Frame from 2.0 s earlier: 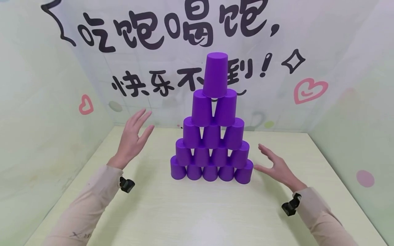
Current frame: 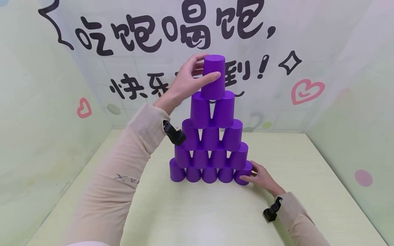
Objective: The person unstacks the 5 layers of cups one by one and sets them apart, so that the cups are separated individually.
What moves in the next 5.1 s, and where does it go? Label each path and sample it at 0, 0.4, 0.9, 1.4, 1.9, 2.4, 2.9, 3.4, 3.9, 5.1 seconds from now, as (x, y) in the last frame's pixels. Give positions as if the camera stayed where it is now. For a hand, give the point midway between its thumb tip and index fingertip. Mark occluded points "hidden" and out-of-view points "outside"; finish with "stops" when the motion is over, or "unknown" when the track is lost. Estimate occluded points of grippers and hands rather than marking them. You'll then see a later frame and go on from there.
purple plastic cup: (213, 77) (214, 77) (212, 74) (191, 65) (132, 70) (114, 99) (116, 130) (121, 145) (120, 150) (120, 149)
left hand: (215, 63) (220, 69) (218, 65) (196, 56) (136, 61) (115, 93) (115, 125) (120, 141) (118, 147) (107, 123)

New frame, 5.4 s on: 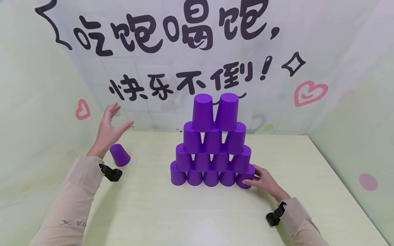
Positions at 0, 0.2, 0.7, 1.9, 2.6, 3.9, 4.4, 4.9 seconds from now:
purple plastic cup: (203, 112) (203, 112) (203, 112) (201, 107) (148, 107) (136, 153) stops
left hand: (123, 110) (139, 101) (184, 97) (202, 101) (148, 100) (133, 150) stops

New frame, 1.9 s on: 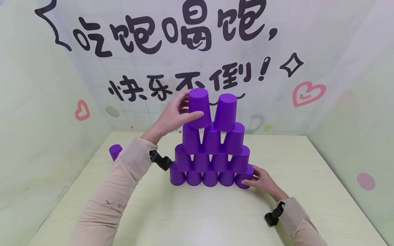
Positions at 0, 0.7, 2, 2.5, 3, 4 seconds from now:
purple plastic cup: (199, 108) (148, 107) (136, 154) stops
left hand: (201, 102) (147, 101) (133, 151) (132, 152) (133, 150) (167, 103)

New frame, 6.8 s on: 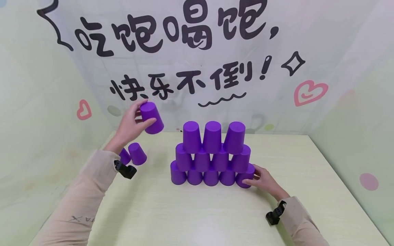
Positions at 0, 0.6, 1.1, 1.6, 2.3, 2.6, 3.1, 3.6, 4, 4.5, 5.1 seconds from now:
purple plastic cup: (151, 118) (151, 144) (152, 151) stops
purple plastic cup: (192, 137) (192, 137) (192, 137) (192, 137) (192, 137) (192, 137) (192, 137) (192, 137) (191, 136) (191, 135) (178, 125)
left hand: (151, 108) (151, 138) (152, 146) (152, 147) (152, 145) (152, 138) (159, 121) (179, 123) (191, 128) (193, 129) (178, 118)

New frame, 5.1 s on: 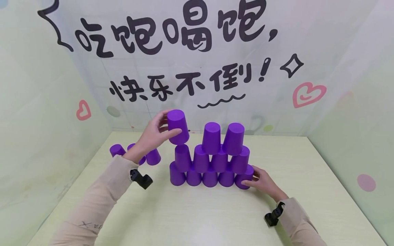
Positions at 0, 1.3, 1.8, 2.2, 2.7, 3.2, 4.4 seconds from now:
purple plastic cup: (178, 127) (107, 148) (108, 161) (110, 167) stops
left hand: (178, 120) (105, 143) (104, 156) (106, 163) (106, 164) (100, 156) (193, 122)

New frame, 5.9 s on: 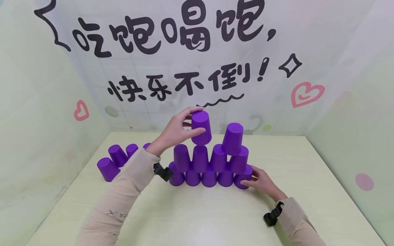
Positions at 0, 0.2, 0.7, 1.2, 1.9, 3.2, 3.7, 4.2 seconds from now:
purple plastic cup: (201, 128) (189, 125) (153, 133) (131, 154) (127, 168) stops
left hand: (204, 119) (191, 115) (154, 125) (130, 146) (126, 161) (129, 146) (164, 125) (213, 125)

